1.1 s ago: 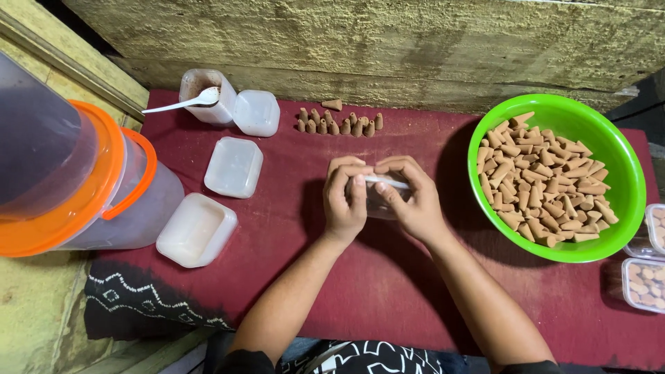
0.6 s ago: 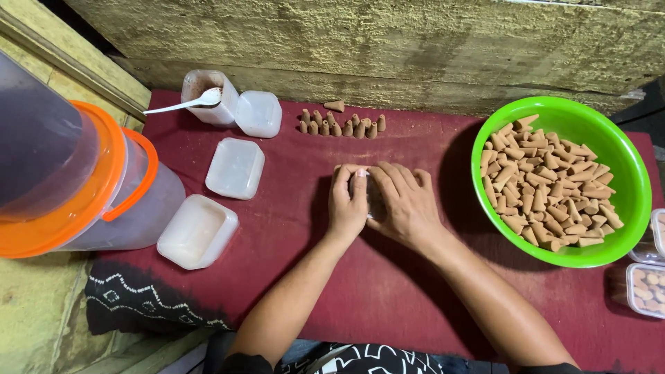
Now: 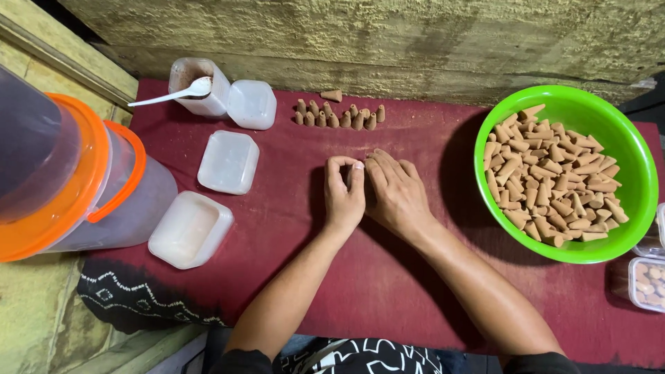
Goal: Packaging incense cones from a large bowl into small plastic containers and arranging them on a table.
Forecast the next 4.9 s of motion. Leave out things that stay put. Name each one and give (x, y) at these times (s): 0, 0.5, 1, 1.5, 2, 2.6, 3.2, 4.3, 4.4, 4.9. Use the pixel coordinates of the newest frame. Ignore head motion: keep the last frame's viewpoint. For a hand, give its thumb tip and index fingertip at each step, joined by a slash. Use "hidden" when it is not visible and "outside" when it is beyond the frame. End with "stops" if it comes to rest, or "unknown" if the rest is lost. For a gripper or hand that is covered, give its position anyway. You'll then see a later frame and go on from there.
small clear plastic container filled with incense cones: (370, 190) (380, 184) (397, 179) (397, 186) (390, 175) (390, 185) (390, 195) (383, 190) (386, 193) (388, 194)
clear plastic container lid: (368, 179) (380, 182) (397, 176) (396, 183) (389, 170) (391, 173) (391, 183) (383, 186) (386, 189) (388, 186)
left hand: (357, 165)/(354, 165) (351, 158)/(360, 156) (396, 211)/(378, 140) (384, 207)/(389, 153) (384, 197)/(364, 138) (381, 207)/(370, 136) (380, 189)/(373, 160) (359, 169)/(362, 168) (370, 175)/(370, 170) (385, 188)/(385, 166)
right hand: (368, 199)/(367, 164) (395, 170)/(393, 143) (420, 158)/(404, 152) (421, 164)/(408, 155) (423, 198)/(414, 133) (395, 213)/(402, 171) (404, 225)/(405, 188) (405, 182)/(397, 146) (398, 182)/(396, 153) (384, 190)/(390, 159)

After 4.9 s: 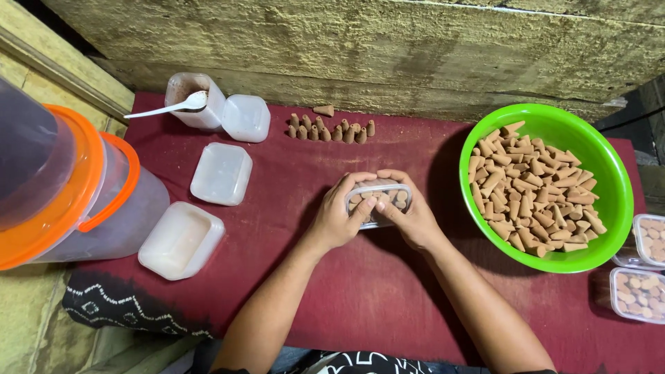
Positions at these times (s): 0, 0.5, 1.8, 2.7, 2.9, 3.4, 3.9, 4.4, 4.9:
small clear plastic container filled with incense cones: (378, 205) (377, 207) (378, 211) (370, 215) (370, 215) stops
clear plastic container lid: (378, 197) (378, 199) (411, 226) hidden hidden hidden (418, 252) stops
left hand: (375, 198)/(375, 178) (374, 196)/(377, 179) (367, 237)/(369, 194) (365, 208)/(371, 201) (368, 207)/(372, 204) (367, 202)/(367, 204) (335, 180)/(333, 169) (334, 186)/(333, 182) (331, 184)/(334, 183)
right hand: (374, 201)/(380, 170) (375, 203)/(382, 179) (421, 199)/(412, 197) (381, 246)/(385, 188) (381, 246)/(384, 190) (384, 245)/(384, 192) (387, 225)/(376, 198) (362, 201)/(366, 197) (364, 198)/(363, 194)

